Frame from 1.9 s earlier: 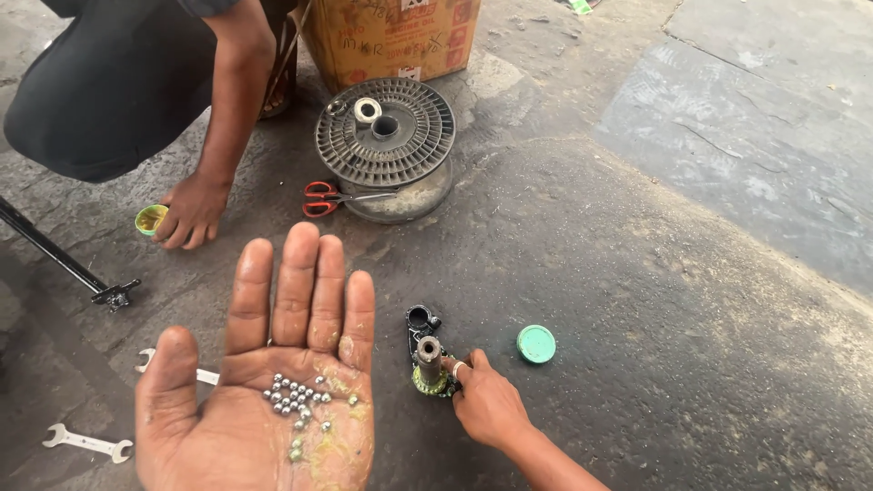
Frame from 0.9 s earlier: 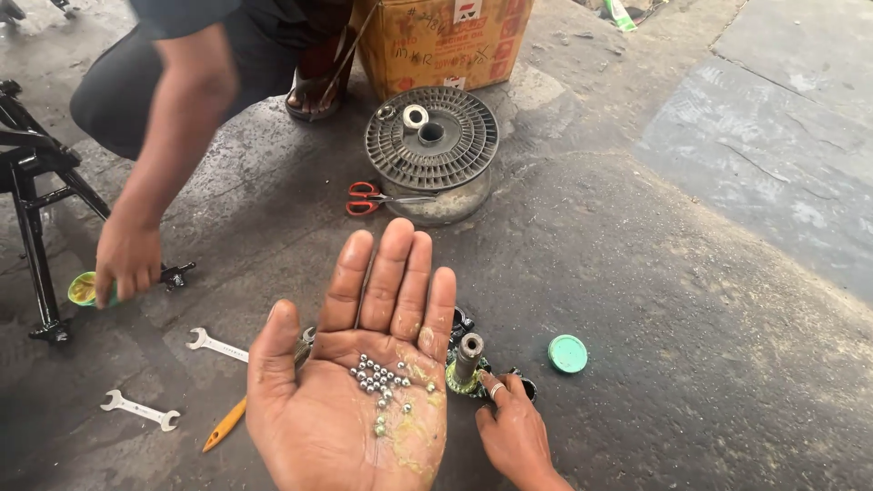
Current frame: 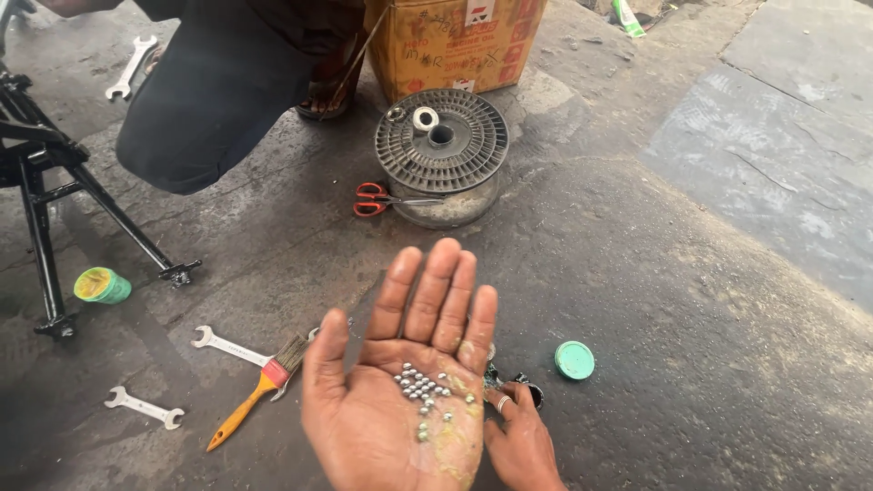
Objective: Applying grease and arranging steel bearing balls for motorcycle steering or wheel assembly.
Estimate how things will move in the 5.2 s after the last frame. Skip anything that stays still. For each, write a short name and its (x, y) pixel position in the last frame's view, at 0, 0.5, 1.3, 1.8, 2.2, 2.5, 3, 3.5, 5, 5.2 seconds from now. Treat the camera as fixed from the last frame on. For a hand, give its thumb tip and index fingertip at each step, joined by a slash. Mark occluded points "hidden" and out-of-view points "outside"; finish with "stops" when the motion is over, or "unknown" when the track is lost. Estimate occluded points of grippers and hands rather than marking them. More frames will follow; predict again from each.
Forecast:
small steel bearing balls: (421, 389) (438, 406) (434, 411) (429, 409) (415, 403) (413, 397) (413, 395) (396, 386) (391, 387) (398, 390)
left hand: (328, 314)/(414, 256) (349, 326)/(446, 262) (351, 332)/(443, 265) (345, 333)/(431, 267) (332, 333)/(408, 267) (334, 332)/(403, 270) (336, 331)/(409, 271) (319, 331)/(381, 277) (310, 325)/(382, 267) (313, 326)/(388, 271)
right hand: (493, 425)/(492, 392) (604, 447)/(597, 409) (538, 446)/(486, 419) (573, 452)/(520, 420) (514, 469)/(472, 440) (494, 481)/(456, 448) (483, 484)/(452, 442) (502, 448)/(489, 427) (494, 421)/(494, 389) (494, 422)/(494, 394)

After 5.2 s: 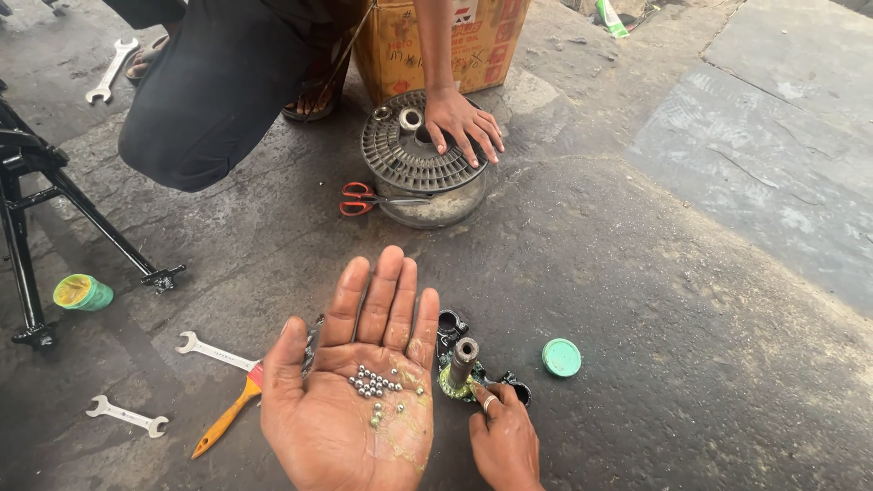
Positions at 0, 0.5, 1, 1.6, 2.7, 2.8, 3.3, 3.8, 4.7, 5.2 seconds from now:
small steel bearing balls: (374, 385) (376, 385) (382, 386) (389, 387) stops
left hand: (286, 324)/(361, 266) (288, 321)/(367, 260) (295, 323)/(373, 265) (301, 322)/(379, 263) (306, 321)/(385, 262) (304, 321)/(384, 263) (307, 316)/(386, 259) (311, 320)/(388, 263) (307, 322)/(384, 260) (305, 319)/(382, 258)
right hand: (480, 415)/(480, 387) (480, 403)/(480, 359) (470, 413)/(484, 376) (482, 413)/(485, 382) (467, 417)/(475, 372) (466, 423)/(478, 377) (465, 423)/(483, 380) (462, 443)/(472, 390) (457, 449)/(452, 392) (457, 446)/(451, 397)

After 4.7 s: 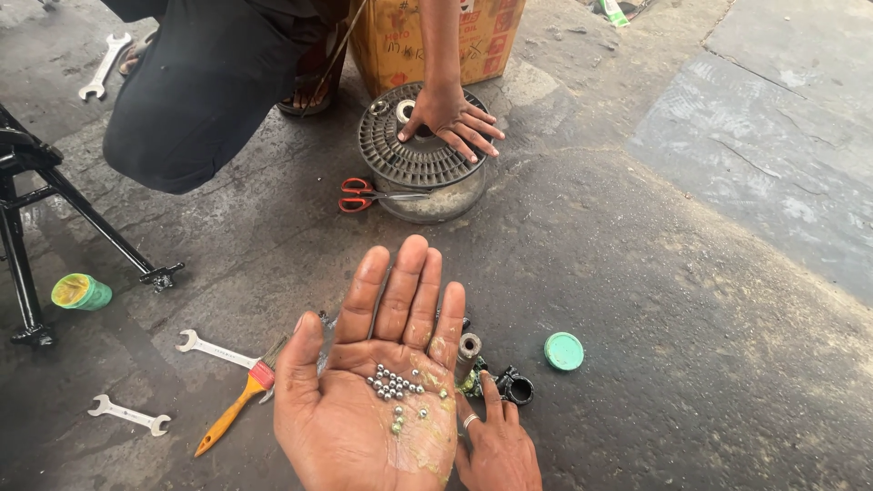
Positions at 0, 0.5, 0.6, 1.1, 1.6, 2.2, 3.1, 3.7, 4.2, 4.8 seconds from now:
small steel bearing balls: (393, 386) (390, 384) (388, 384) (389, 382) (394, 382) (389, 382) (400, 389) (417, 407) (384, 396) (362, 387)
left hand: (302, 320)/(381, 256) (299, 317)/(379, 253) (297, 318)/(377, 252) (297, 317)/(375, 249) (302, 315)/(380, 250) (297, 315)/(375, 252) (297, 317)/(401, 241) (324, 319)/(417, 238) (291, 322)/(368, 242) (271, 330)/(329, 261)
right hand: (458, 444)/(452, 387) (458, 441)/(452, 392) (458, 440)/(451, 384) (469, 448)/(459, 396) (466, 441)/(457, 383) (477, 444)/(457, 396) (570, 393)/(571, 349) (503, 439)/(440, 369) (560, 430)/(519, 377) (522, 430)/(497, 395)

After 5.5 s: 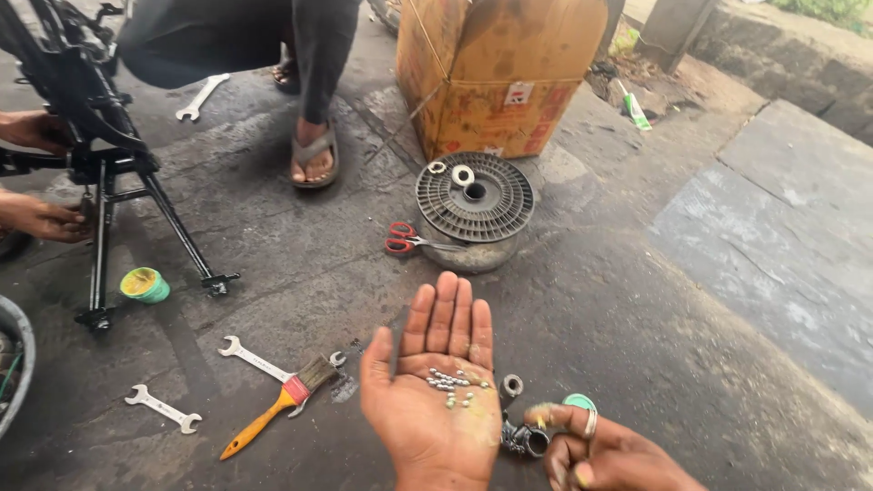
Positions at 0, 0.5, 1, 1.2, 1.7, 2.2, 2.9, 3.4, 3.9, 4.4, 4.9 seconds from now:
small steel bearing balls: (449, 383) (443, 381) (457, 385) (444, 391) (457, 386) (461, 389) (474, 398) (486, 402) (472, 403) (461, 396) (454, 399)
left hand: (380, 330)/(427, 291) (376, 315)/(426, 282) (390, 316)/(447, 282) (373, 320)/(430, 285) (387, 318)/(445, 285) (391, 320)/(451, 285) (403, 327)/(465, 294) (413, 327)/(479, 293) (398, 329)/(466, 293) (388, 324)/(454, 290) (379, 327)/(444, 292)
right hand: (568, 475)/(531, 434) (486, 464)/(500, 433) (494, 445)/(509, 423) (497, 448)/(513, 424) (509, 447)/(513, 421) (502, 437)/(512, 420) (492, 435)/(503, 426) (507, 444)/(505, 428) (498, 442)/(496, 428) (504, 463)/(490, 442) (499, 455)/(492, 437)

